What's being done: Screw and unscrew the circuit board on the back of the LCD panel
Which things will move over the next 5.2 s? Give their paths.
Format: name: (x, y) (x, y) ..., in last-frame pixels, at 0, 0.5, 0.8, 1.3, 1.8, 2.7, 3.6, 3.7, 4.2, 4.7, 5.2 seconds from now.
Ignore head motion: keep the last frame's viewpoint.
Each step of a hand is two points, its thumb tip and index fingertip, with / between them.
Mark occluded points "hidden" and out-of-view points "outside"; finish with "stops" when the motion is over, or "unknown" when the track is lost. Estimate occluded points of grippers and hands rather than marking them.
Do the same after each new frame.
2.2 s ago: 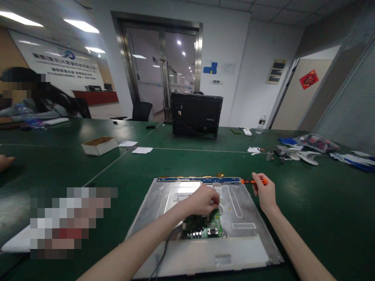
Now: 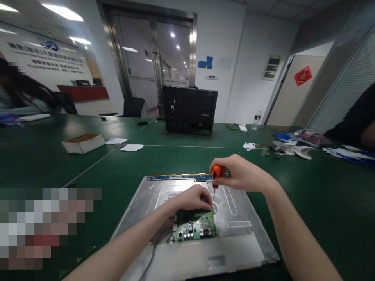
orange-handled screwdriver: (216, 178) (214, 181) (213, 182) (213, 183) (214, 181) (216, 186) stops

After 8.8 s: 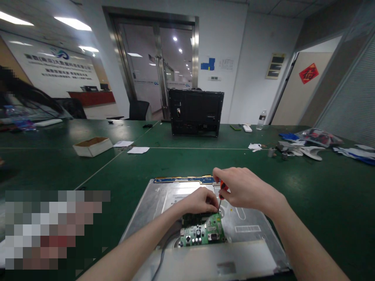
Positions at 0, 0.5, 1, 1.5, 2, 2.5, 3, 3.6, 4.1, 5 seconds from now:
right hand: (223, 190)/(219, 184) (222, 190)/(220, 186) (221, 190)/(221, 187) (219, 184)/(223, 182) (220, 187)/(223, 186) (221, 190)/(223, 187) (223, 191)/(221, 186) (224, 189)/(222, 185) (222, 188)/(221, 186) (222, 191)/(219, 185)

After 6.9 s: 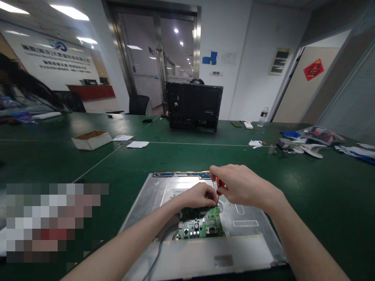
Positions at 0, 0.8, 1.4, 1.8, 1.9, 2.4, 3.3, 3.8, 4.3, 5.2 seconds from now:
right hand: (219, 189)/(214, 183) (220, 186)/(219, 180) (218, 186)/(218, 181) (215, 179)/(219, 178) (217, 182)/(218, 180) (213, 184)/(214, 184) (216, 184)/(216, 180) (213, 183)/(219, 186) (219, 186)/(221, 184) (214, 180)/(223, 182)

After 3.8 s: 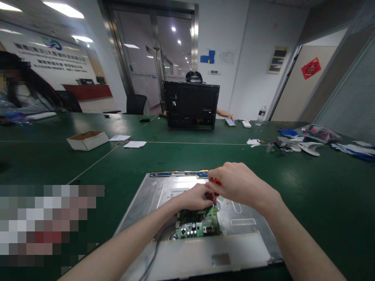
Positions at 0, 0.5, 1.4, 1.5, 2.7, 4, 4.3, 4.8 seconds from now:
right hand: (210, 183)/(216, 186) (216, 186)/(218, 184) (211, 179)/(220, 181) (213, 178)/(219, 180) (218, 184)/(212, 177) (211, 179)/(216, 176) (213, 176)/(216, 175) (211, 183)/(215, 178)

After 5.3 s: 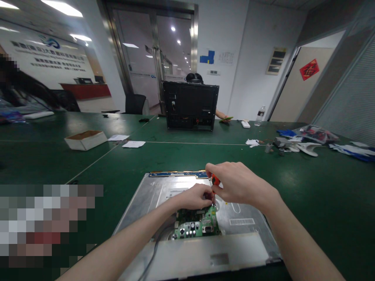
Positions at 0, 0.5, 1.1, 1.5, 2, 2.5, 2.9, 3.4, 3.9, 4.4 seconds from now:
right hand: (214, 186)/(211, 179) (213, 180)/(214, 178) (210, 181)/(215, 181) (207, 183)/(215, 179) (208, 184)/(213, 177) (209, 184)/(214, 180) (216, 185)/(214, 180) (214, 180)/(217, 181) stops

